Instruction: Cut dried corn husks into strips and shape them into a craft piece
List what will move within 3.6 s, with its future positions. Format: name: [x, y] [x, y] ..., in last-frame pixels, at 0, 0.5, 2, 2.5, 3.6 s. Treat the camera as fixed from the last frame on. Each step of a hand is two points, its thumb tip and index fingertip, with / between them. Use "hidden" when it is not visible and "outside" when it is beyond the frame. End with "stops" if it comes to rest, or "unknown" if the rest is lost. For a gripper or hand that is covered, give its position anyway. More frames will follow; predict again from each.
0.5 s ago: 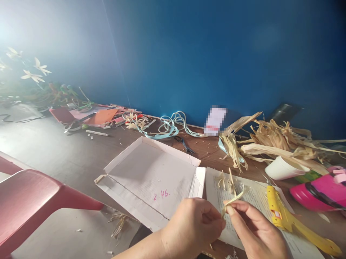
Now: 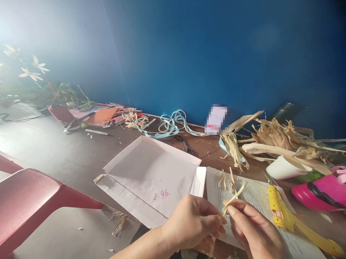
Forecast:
thin dried corn husk strip: [224, 211] [222, 212] [222, 205] stops
left hand: [225, 222]/[223, 230] [224, 220]/[221, 230] [221, 211]/[218, 213] [217, 209]/[220, 213] [224, 208]/[218, 216]

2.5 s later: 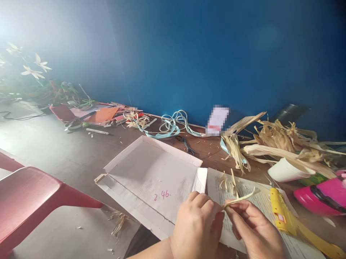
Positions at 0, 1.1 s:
left hand: [219, 212]/[221, 215] [226, 210]/[219, 218]

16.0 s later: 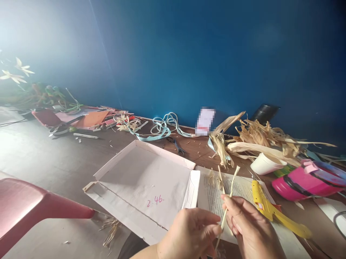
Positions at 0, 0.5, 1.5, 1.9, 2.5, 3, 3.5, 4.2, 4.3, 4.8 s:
thin dried corn husk strip: [225, 212] [223, 203] [222, 201] [221, 201] [219, 201] [219, 202] [215, 203] stops
left hand: [226, 229]/[224, 231] [222, 227]/[214, 227] [211, 219]/[215, 220] [209, 217]/[204, 215] [205, 218]/[205, 219] [206, 215]/[206, 215] [204, 214]/[208, 222] [205, 208]/[207, 217] [204, 207]/[206, 217] [206, 211]/[204, 218]
right hand: [225, 197]/[224, 208] [222, 189]/[221, 197] [224, 188]/[221, 191] [224, 188]/[219, 190] [221, 189]/[217, 194] [221, 191]/[217, 193] [213, 199]/[210, 200] [219, 189]/[218, 191] stops

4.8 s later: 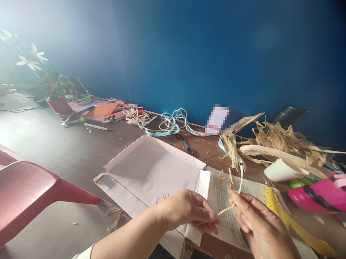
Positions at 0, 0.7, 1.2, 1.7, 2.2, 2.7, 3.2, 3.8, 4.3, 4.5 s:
thin dried corn husk strip: [231, 207] [229, 206] [225, 206] [225, 208] [223, 204] [221, 210] [221, 213] [220, 219] stops
left hand: [222, 217]/[217, 223] [222, 210]/[220, 209] [227, 217]/[221, 221] [225, 218]/[222, 222] [222, 198]/[226, 199] [218, 208]/[215, 212] [218, 210]/[216, 217] [214, 213]/[217, 222] [213, 213]/[214, 218] [209, 208]/[208, 209]
right hand: [233, 194]/[229, 196] [228, 200]/[224, 198] [224, 199]/[218, 195] [225, 200]/[219, 198] [221, 209]/[223, 220] [217, 211]/[217, 221] [220, 213]/[224, 230] [221, 219]/[218, 228] [222, 217]/[217, 222] [226, 225]/[215, 220]

